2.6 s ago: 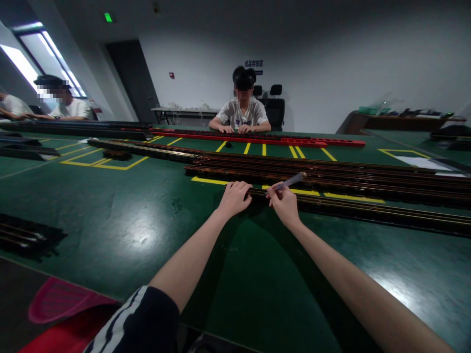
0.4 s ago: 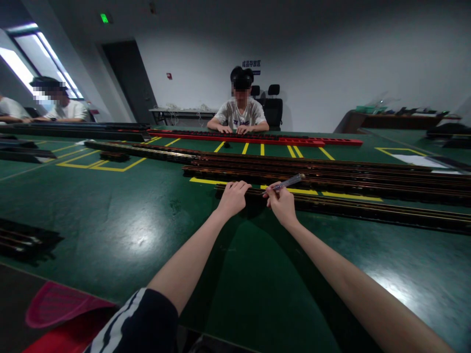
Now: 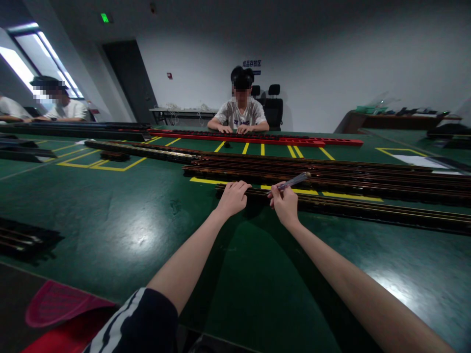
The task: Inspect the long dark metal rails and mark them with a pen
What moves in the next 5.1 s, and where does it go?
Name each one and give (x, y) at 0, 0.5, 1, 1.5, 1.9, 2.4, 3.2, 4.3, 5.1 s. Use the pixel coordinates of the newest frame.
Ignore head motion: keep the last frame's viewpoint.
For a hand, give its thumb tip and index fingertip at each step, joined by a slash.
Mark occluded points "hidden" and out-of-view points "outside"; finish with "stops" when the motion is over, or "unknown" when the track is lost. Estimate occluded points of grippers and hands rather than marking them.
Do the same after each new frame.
bundle of long dark metal rails: (327, 206) (327, 206) (328, 206) (327, 206) (326, 206) (326, 206) (326, 206) (320, 205) (316, 205)

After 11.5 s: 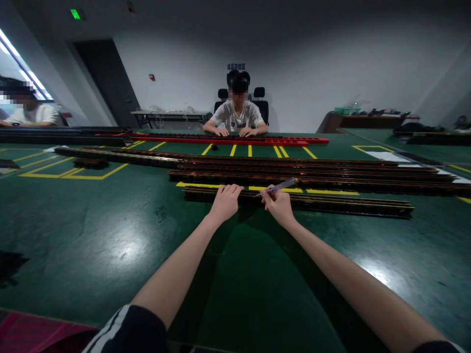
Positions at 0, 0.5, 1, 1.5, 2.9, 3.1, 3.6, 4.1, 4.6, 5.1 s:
left hand: (234, 196)/(244, 189) (234, 196)/(245, 190) (234, 195)/(245, 190) (244, 198)/(245, 189) stops

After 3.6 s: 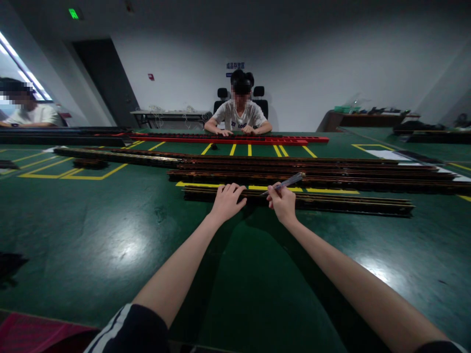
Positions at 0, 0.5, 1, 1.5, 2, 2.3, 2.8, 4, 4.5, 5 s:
bundle of long dark metal rails: (291, 201) (291, 201) (289, 201) (286, 200) (283, 200) (280, 200) stops
left hand: (246, 198)/(245, 189) (245, 197)/(246, 190) (243, 197)/(244, 191) (242, 197)/(246, 190) (239, 196)/(245, 190) (237, 196)/(246, 190) (235, 195)/(245, 189) (246, 199)/(246, 190) stops

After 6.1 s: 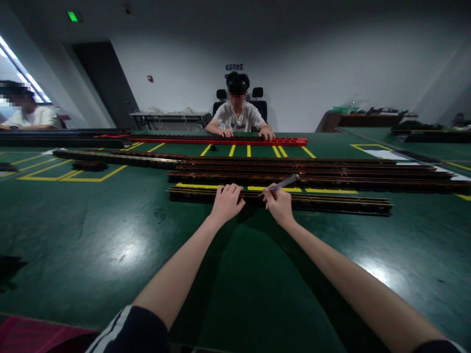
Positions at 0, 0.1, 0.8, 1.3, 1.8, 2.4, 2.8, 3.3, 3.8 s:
bundle of long dark metal rails: (274, 200) (274, 200) (269, 200) (266, 199) stops
left hand: (242, 198)/(243, 191) (242, 198)/(243, 191) (237, 198)/(245, 190) (234, 197)/(245, 190) (234, 197)/(245, 190) (232, 196)/(244, 191) (236, 197)/(244, 190) (243, 199)/(245, 190) (243, 199)/(244, 191)

